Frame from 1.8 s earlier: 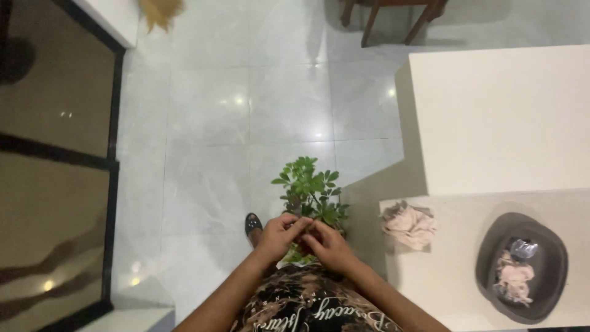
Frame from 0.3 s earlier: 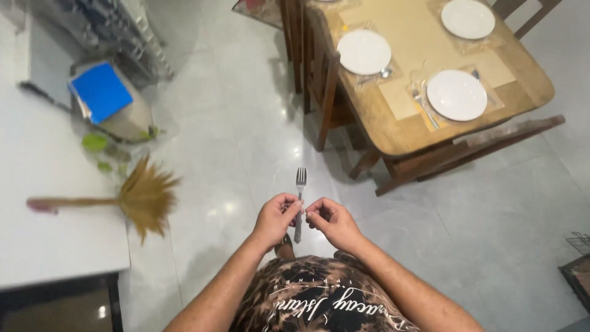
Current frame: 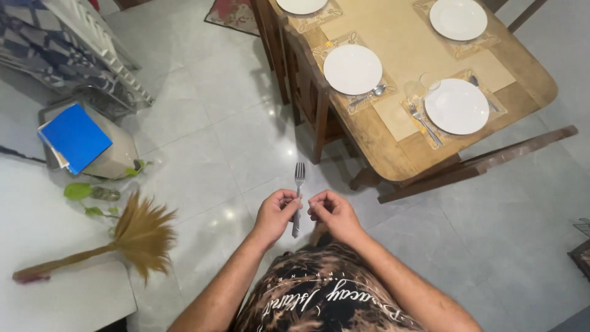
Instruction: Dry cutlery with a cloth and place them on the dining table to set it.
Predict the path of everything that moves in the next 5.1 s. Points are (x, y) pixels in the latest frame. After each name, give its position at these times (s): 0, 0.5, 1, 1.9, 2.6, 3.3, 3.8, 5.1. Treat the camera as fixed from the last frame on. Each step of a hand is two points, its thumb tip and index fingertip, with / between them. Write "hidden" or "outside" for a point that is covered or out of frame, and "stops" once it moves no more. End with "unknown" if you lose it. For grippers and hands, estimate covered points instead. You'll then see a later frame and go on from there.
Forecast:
silver fork: (298, 197) (267, 144) (236, 115) (306, 162) (316, 157) (316, 157) hidden hidden
left hand: (299, 201)/(300, 198) (291, 209)/(294, 206) (280, 200)/(281, 195) (308, 218)/(309, 216) (295, 207)/(295, 205) (330, 275)/(334, 286) (373, 311)/(373, 318) outside
right hand: (312, 204)/(311, 202) (327, 203)/(325, 204) (313, 235)/(310, 232) (334, 249)/(332, 247) (332, 255)/(330, 253) (346, 315)/(346, 307) outside outside

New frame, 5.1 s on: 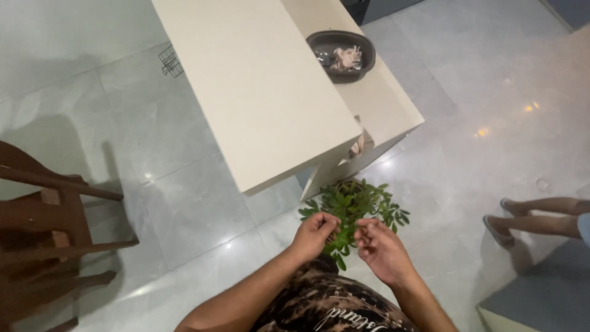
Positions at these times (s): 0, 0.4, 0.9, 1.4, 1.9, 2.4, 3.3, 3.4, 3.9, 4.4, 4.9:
pale pink cloth: (348, 58) (348, 58) (348, 58) (348, 58) (180, 173) (166, 133) (192, 56) (199, 48) (195, 33) (172, 38) (166, 74)
clear textured drinking glass: hidden hidden hidden (141, 30) (141, 30) (141, 30) (141, 30) (141, 30) (145, 57) (175, 55) (163, 79)
left hand: (334, 220)/(338, 224) (283, 284)/(290, 285) (218, 326)/(227, 324) (178, 254)/(183, 250) (172, 189)/(152, 167) (157, 139)/(147, 142) (117, 42)/(124, 53) (133, 41)/(126, 51) (123, 18)/(106, 42) (150, 8)/(125, 15) (118, 44)/(106, 53)
right hand: (367, 227)/(358, 225) (325, 277)/(317, 278) (303, 323)/(299, 319) (271, 295)/(267, 295) (247, 196)/(246, 200) (186, 127)/(180, 119) (159, 31)/(159, 27) (168, 24)/(167, 23) (173, 9)/(164, 5) (145, 4)/(148, 16) (137, 37)/(122, 45)

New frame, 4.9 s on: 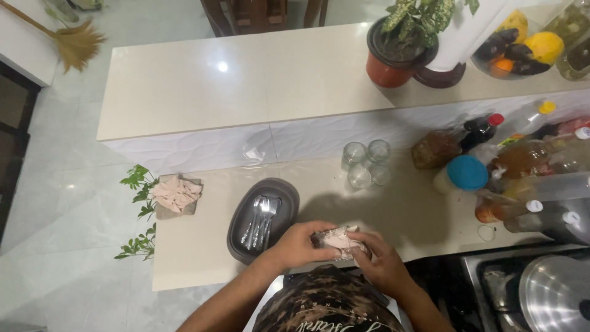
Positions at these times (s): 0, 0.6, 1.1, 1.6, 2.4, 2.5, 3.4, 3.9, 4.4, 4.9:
pale pink cloth: (342, 241) (307, 245) (322, 236) (327, 229) (342, 232) (339, 232) (333, 230) (323, 253) (330, 242) (329, 241)
clear textured drinking glass: (336, 242) (329, 240) (339, 232) (338, 228) (343, 232) (343, 232) (338, 226) (343, 242) (342, 233) (336, 232)
left hand: (336, 256)/(336, 228) (335, 220)/(334, 221) (327, 211)/(331, 204) (327, 234)/(332, 206) (343, 254)/(345, 217) (343, 252)/(347, 217) (340, 251)/(339, 209) (335, 267)/(350, 223) (343, 257)/(346, 213) (335, 257)/(340, 212)
right hand: (355, 252)/(348, 236) (326, 248)/(320, 257) (323, 259)/(324, 235) (345, 245)/(334, 220) (358, 226)/(348, 226) (337, 238)/(338, 230) (343, 211)/(351, 226) (330, 276)/(320, 240) (330, 247)/(332, 233) (329, 249)/(333, 230)

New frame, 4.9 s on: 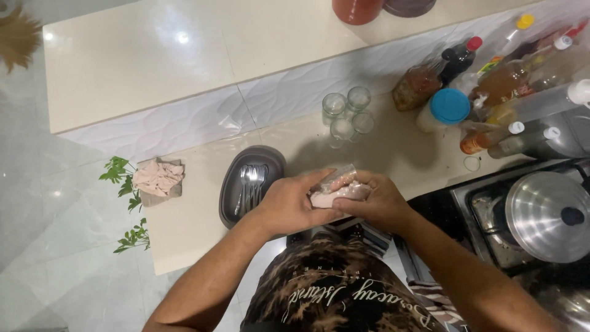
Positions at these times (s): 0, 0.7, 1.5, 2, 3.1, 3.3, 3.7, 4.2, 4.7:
pale pink cloth: (337, 195) (344, 180) (341, 194) (350, 194) (344, 185) (340, 188) (345, 199) (342, 193) (342, 185)
clear textured drinking glass: (336, 188) (331, 187) (333, 192) (339, 195) (337, 189) (335, 187) (334, 202) (334, 195) (336, 189)
left hand: (341, 211)/(337, 166) (333, 206)/(333, 185) (342, 213)/(336, 184) (341, 210)/(343, 181) (360, 233)/(338, 162) (350, 218)/(336, 162) (339, 224)/(353, 198) (343, 224)/(346, 190) (355, 230)/(342, 165)
right hand: (334, 205)/(334, 186) (364, 173)/(353, 174) (338, 208)/(347, 198) (348, 186)/(364, 194) (350, 165)/(355, 181) (345, 169)/(350, 184) (350, 186)/(359, 201) (352, 187)/(355, 198) (352, 165)/(357, 188)

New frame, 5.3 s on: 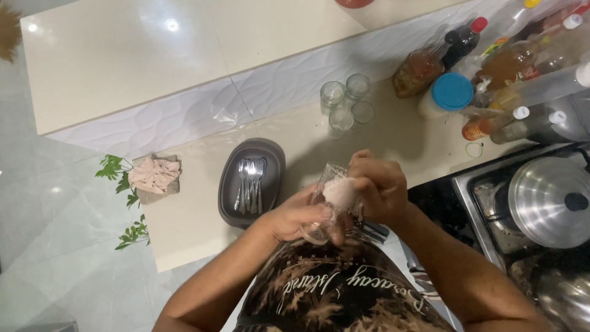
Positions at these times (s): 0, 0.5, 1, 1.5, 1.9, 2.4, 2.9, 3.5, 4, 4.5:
pale pink cloth: (341, 193) (344, 165) (308, 173) (322, 152) (316, 161) (319, 174) (312, 177) (319, 170) (333, 175) (342, 171)
clear textured drinking glass: (329, 202) (324, 195) (304, 153) (304, 169) (299, 162) (301, 165) (294, 161) (305, 161) (316, 160) (325, 156)
left hand: (329, 219)/(363, 183) (321, 195)/(335, 176) (297, 150)/(313, 156) (313, 169)/(318, 149) (317, 174)/(313, 141) (309, 172)/(308, 146) (297, 166)/(297, 141) (298, 165)/(303, 141) (324, 167)/(316, 135) (325, 158)/(321, 131)
right hand: (356, 181)/(352, 197) (369, 140)/(361, 168) (303, 208)/(287, 194) (335, 142)/(322, 116) (328, 159)/(321, 129) (322, 182)/(324, 145) (318, 181)/(318, 147) (328, 170)/(333, 132) (337, 176)/(334, 149) (350, 164)/(345, 135)

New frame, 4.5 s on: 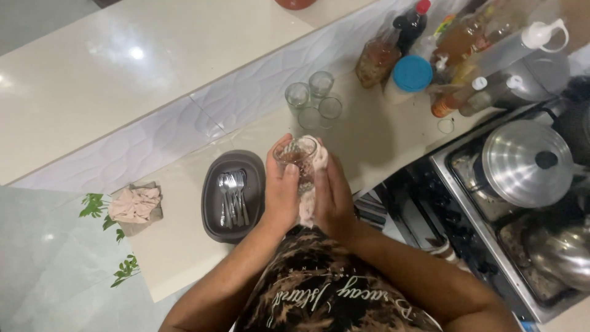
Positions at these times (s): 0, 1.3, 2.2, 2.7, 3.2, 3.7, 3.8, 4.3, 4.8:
pale pink cloth: (313, 175) (364, 180) (350, 186) (337, 198) (336, 178) (336, 173) (324, 177) (323, 164) (328, 183)
clear textured drinking glass: (297, 162) (350, 183) (336, 182) (324, 209) (328, 190) (325, 180) (315, 172) (313, 180) (297, 168)
left hand: (297, 165)/(290, 138) (357, 175)/(363, 153) (350, 184)/(345, 158) (334, 196)/(354, 184) (342, 194)/(334, 171) (326, 164)/(331, 155) (317, 155)/(323, 143) (309, 162)/(321, 153) (277, 147)/(292, 133)
right hand: (320, 168)/(312, 139) (385, 170)/(373, 141) (363, 178)/(351, 162) (348, 185)/(341, 201) (344, 158)/(342, 175) (348, 156)/(333, 136) (327, 176)/(336, 142) (319, 159)/(325, 135) (341, 174)/(324, 174)

